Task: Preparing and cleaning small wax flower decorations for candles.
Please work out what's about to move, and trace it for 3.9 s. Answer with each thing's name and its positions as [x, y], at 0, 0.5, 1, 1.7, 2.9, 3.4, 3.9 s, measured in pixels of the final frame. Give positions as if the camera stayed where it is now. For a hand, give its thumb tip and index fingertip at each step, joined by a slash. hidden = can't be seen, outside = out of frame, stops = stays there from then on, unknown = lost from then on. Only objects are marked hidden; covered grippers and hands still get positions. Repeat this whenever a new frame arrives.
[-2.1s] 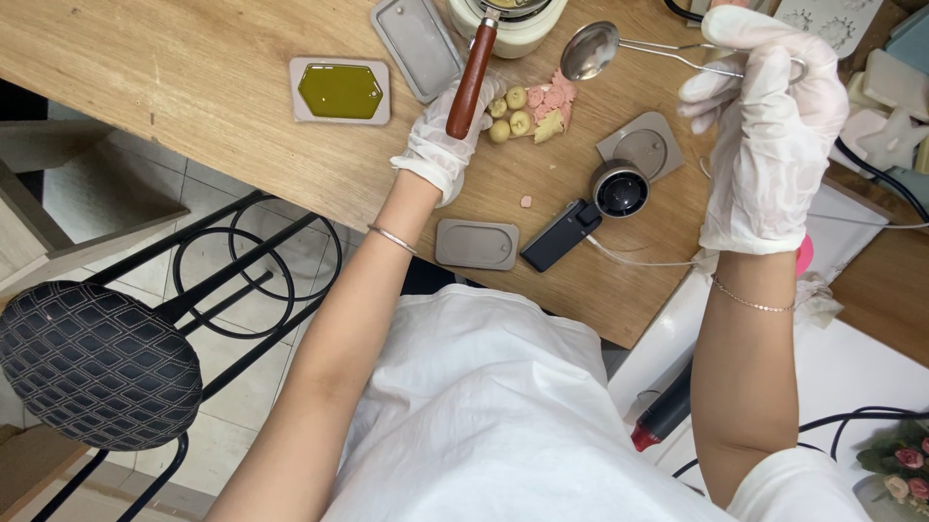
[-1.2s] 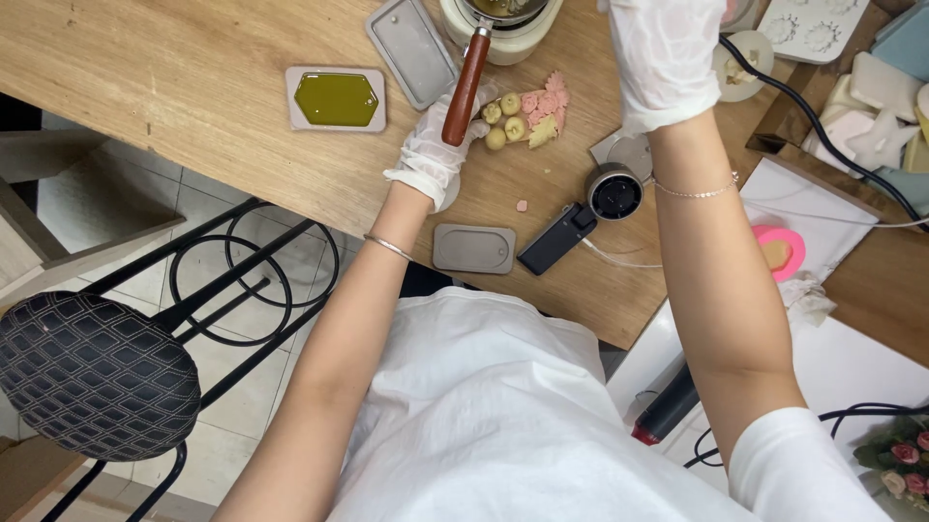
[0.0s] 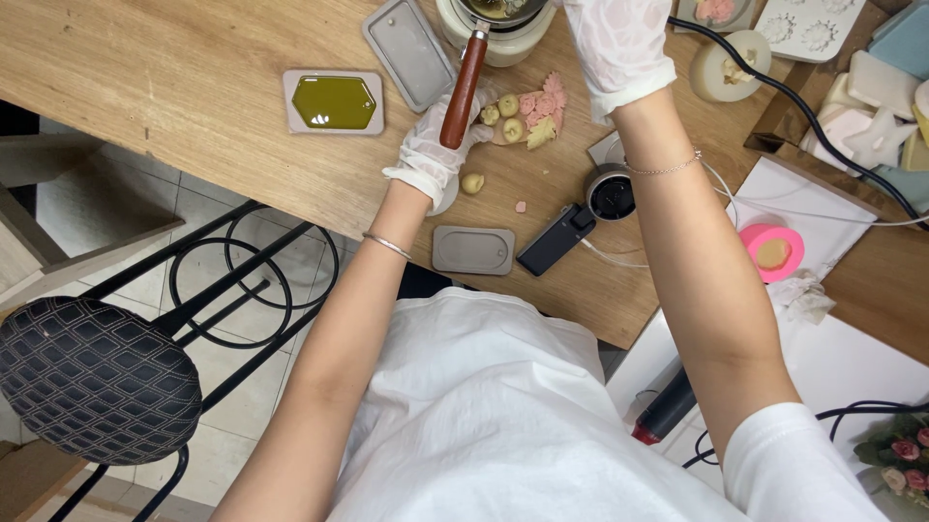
metal spoon with wire handle: hidden hidden hidden hidden [560, 15] [543, 93] [536, 96]
small yellow wax flower bud: [508, 106] [508, 106] hidden hidden [494, 182] [477, 180] [473, 176]
left hand: [493, 135]/[488, 92] [505, 122]/[514, 77] [521, 103]/[501, 97] [535, 111]/[529, 83] [500, 196]/[499, 168] [484, 192]/[478, 167] [481, 187]/[473, 165]
right hand: [655, 146]/[645, 142] [640, 149]/[634, 145] [605, 57]/[600, 55] unknown

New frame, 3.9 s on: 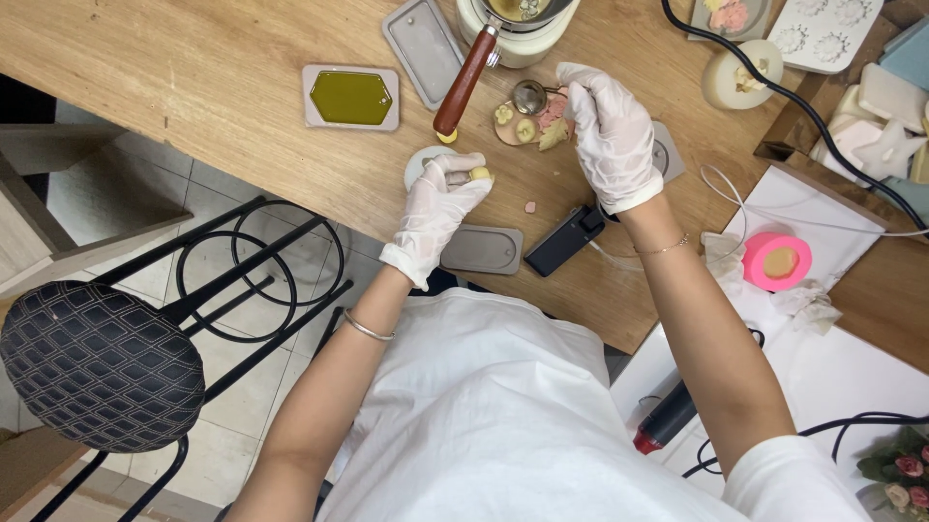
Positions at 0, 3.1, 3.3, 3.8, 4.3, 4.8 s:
metal spoon with wire handle: [544, 94] hidden [506, 3] hidden hidden hidden
small yellow wax flower bud: [479, 174] [515, 104] [515, 104] [515, 104] hidden hidden
left hand: [487, 185]/[479, 163] [511, 145]/[491, 79] [507, 149]/[488, 80] [491, 138]/[495, 85] [498, 128]/[498, 94] [498, 128]/[499, 102]

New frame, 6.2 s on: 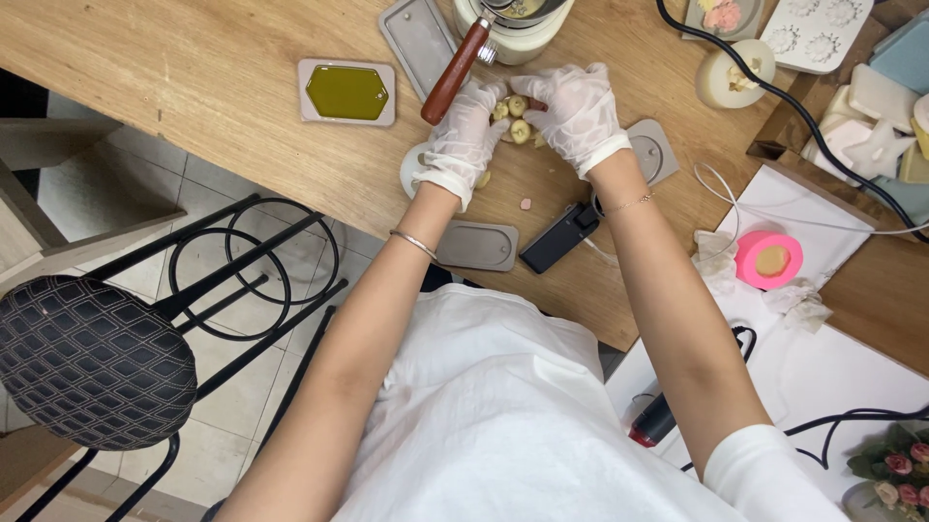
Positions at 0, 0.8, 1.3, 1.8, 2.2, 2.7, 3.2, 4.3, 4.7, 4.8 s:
metal spoon with wire handle: hidden hidden outside outside outside [582, 74] [545, 155] [521, 155] stops
small yellow wax flower bud: [482, 178] [482, 178] [491, 181] [500, 183] [493, 173] [485, 171] [475, 156] [463, 178] stops
left hand: [503, 124]/[502, 89] [478, 153]/[468, 118] [477, 182]/[478, 175] [509, 196]/[504, 168] [491, 176]/[491, 153] [480, 178]/[482, 158] [464, 157]/[480, 135] [460, 180]/[462, 164] [471, 188]/[476, 166] [471, 189]/[473, 166]
right hand: [525, 116]/[517, 84] [588, 64]/[587, 51] outside outside outside [675, 70]/[646, 67] [602, 157]/[585, 156] [583, 151]/[560, 156] stops

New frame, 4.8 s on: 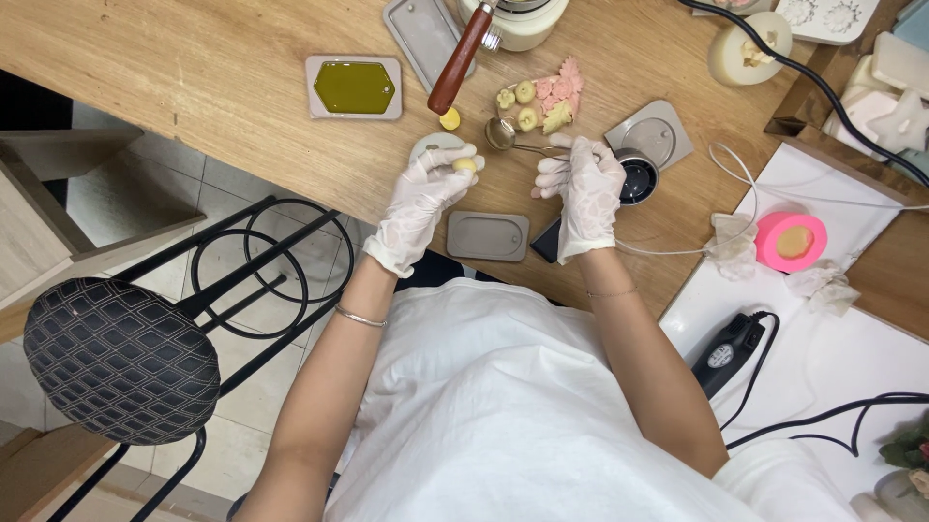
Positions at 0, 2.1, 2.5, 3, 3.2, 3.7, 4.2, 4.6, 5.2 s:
small yellow wax flower bud: [464, 167] [495, 123] [497, 121] hidden hidden hidden hidden hidden [499, 121]
left hand: [466, 176]/[469, 152] [503, 137]/[487, 119] [507, 138]/[490, 118] [493, 140]/[489, 115] [495, 139]/[486, 118] [496, 140]/[486, 119] [494, 140]/[488, 117] [494, 142]/[486, 118] [500, 137]/[488, 116]
right hand: [584, 136]/[558, 143] outside [531, 118]/[541, 92] [495, 133]/[508, 120] [496, 130]/[505, 122] [497, 130]/[505, 125] [495, 128]/[503, 121] [495, 129]/[505, 117] [521, 139]/[532, 109]

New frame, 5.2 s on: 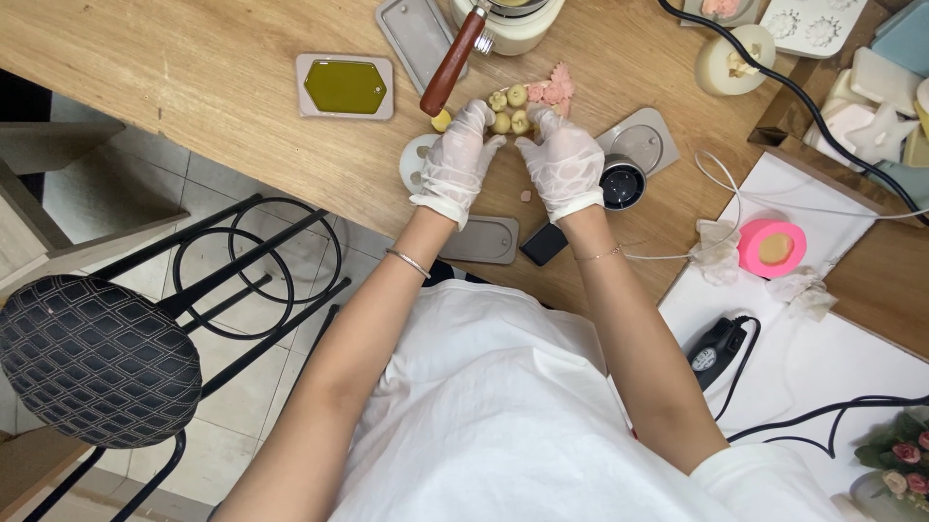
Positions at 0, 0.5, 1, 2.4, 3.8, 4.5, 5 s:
metal spoon with wire handle: hidden hidden outside outside [552, 128] [566, 125] [573, 127]
small yellow wax flower bud: [520, 122] [535, 118] [529, 164] [481, 173] [496, 156] [527, 143] [535, 138]
left hand: [499, 139]/[487, 119] [501, 146]/[484, 119] [533, 181]/[533, 136] [455, 168]/[484, 150] [469, 155]/[501, 137] [494, 139]/[527, 129] [505, 132]/[538, 118]
right hand: [521, 142]/[532, 112] [528, 125]/[540, 112] [548, 159]/[540, 158] outside [648, 123]/[622, 116] [637, 164]/[625, 133] [637, 197]/[632, 167]

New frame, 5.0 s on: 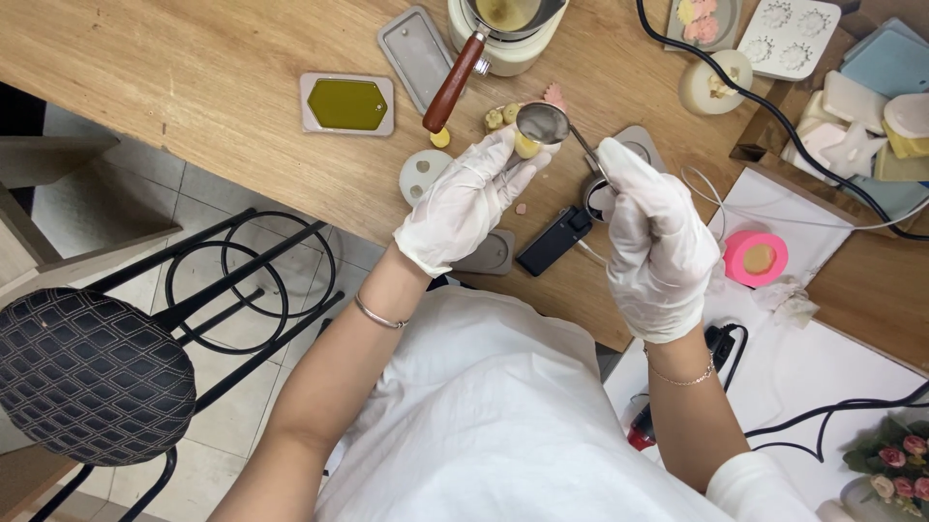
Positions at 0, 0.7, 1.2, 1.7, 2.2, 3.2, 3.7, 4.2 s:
metal spoon with wire handle: [563, 128] [531, 2] [538, 3] [554, 109] [556, 115] outside stops
small yellow wax flower bud: [527, 145] [509, 147] [503, 143] [515, 139] [517, 138] [525, 157] [549, 174] [573, 184]
black handheld fan: [576, 222] [576, 222] [576, 222] [576, 222] [576, 222] [576, 222] [572, 207] [622, 237]
left hand: [498, 139]/[530, 126] [478, 142]/[516, 123] [473, 137]/[509, 119] [482, 135]/[511, 127] [486, 131]/[517, 121] [497, 145]/[536, 134] [530, 158]/[564, 154] [555, 161]/[589, 166]
right hand: [624, 192]/[618, 165] outside outside [638, 114]/[618, 105] [622, 146]/[610, 125] [644, 63]/[651, 48] [542, 212]/[580, 221] [584, 239]/[620, 240]

